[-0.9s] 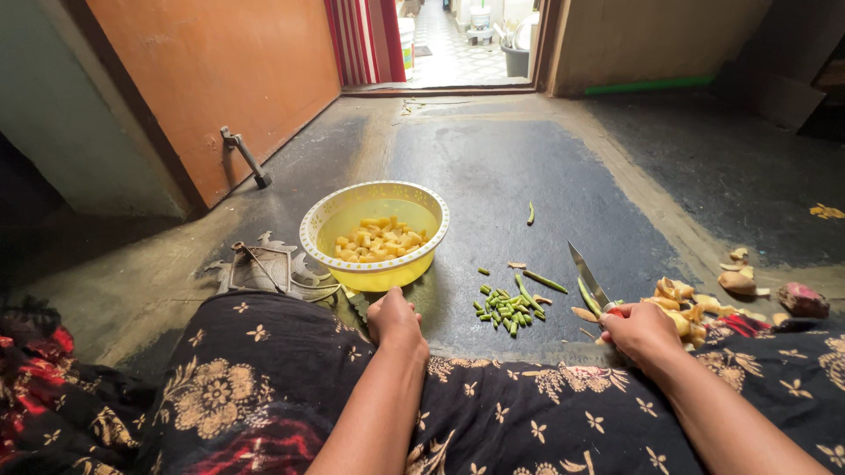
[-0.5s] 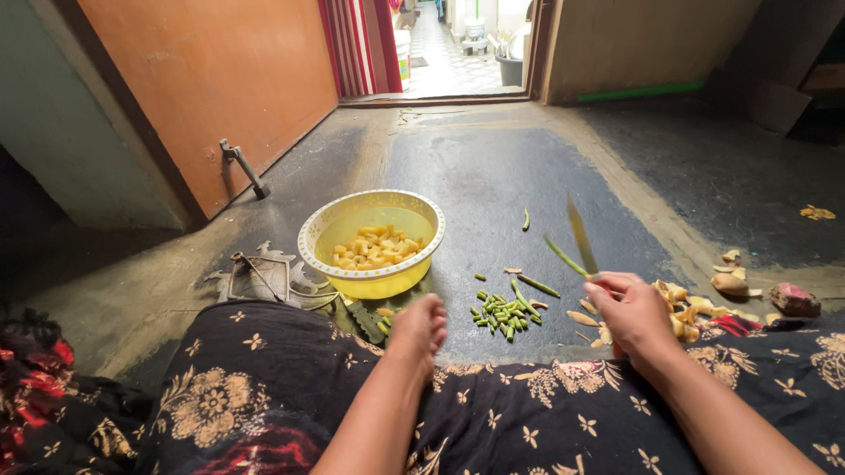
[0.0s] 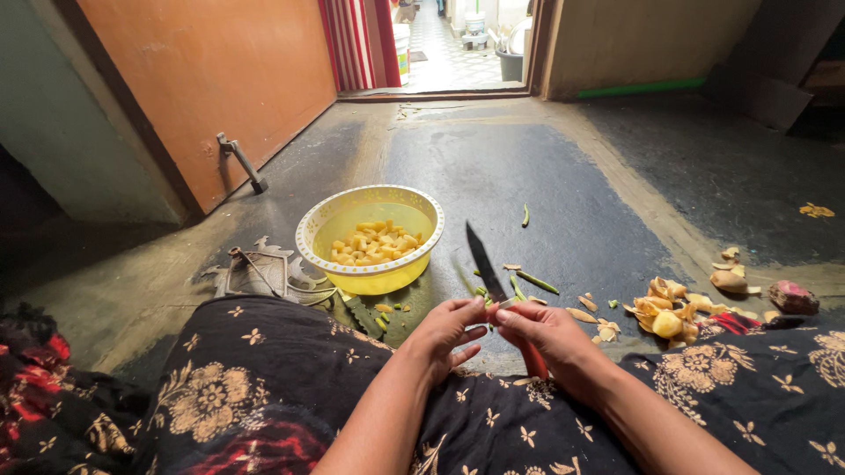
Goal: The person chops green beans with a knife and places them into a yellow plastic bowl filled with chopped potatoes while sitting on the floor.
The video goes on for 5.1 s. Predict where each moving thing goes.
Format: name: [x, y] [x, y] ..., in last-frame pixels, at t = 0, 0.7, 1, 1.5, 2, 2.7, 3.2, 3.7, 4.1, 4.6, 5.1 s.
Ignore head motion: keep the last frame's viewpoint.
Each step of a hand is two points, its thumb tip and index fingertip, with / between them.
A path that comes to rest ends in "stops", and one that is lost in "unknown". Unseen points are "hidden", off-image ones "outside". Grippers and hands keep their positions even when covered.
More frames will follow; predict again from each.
kitchen knife: [490, 277] [485, 326] [496, 338] [494, 360] [508, 325] [483, 355] [484, 362] [494, 334] [506, 328] [487, 337] [489, 342]
long green bean: [469, 284] [455, 335] [396, 278] [402, 267] [461, 339] hidden hidden hidden hidden [455, 337] [461, 329]
left hand: [475, 302]/[482, 307] [444, 364]/[434, 350] [408, 299]/[409, 304] [411, 290]/[408, 297] [440, 350]/[424, 345] [453, 377]/[442, 379] [450, 378]/[443, 382] [420, 310]/[427, 316] [413, 284]/[410, 290] [438, 351]/[428, 337] [452, 353]/[441, 354]
right hand: [505, 314]/[490, 311] [502, 340]/[514, 347] [518, 354]/[528, 361] [523, 363]/[532, 364] [531, 344]/[541, 352] [513, 383]/[523, 374] [514, 385]/[517, 376] [518, 361]/[527, 362] [515, 358]/[519, 360] [512, 361]/[525, 363] [520, 369]/[521, 366]

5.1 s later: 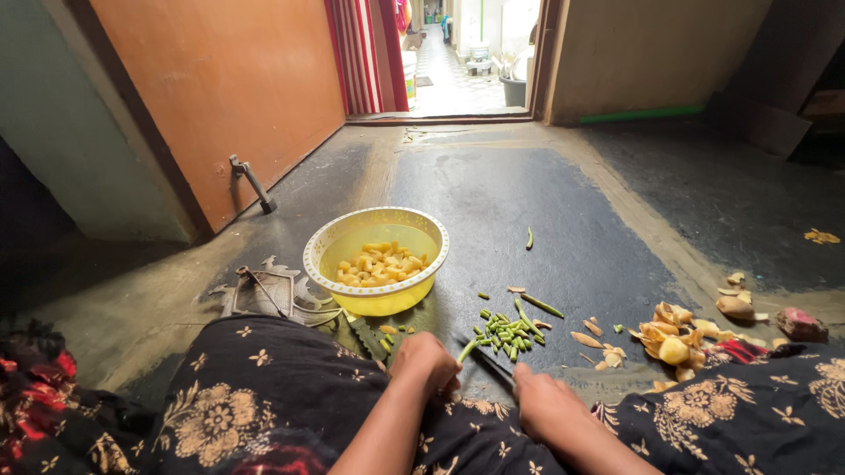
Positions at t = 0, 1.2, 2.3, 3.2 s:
kitchen knife: [494, 364] [502, 353] [486, 353] [495, 343]
left hand: [458, 375]/[446, 375] [453, 368]/[450, 360] [464, 375]/[457, 367] [460, 372]/[459, 364]
right hand: [525, 392]/[526, 389] [524, 384]/[538, 386] [507, 381]/[523, 382] [515, 369]/[531, 376]

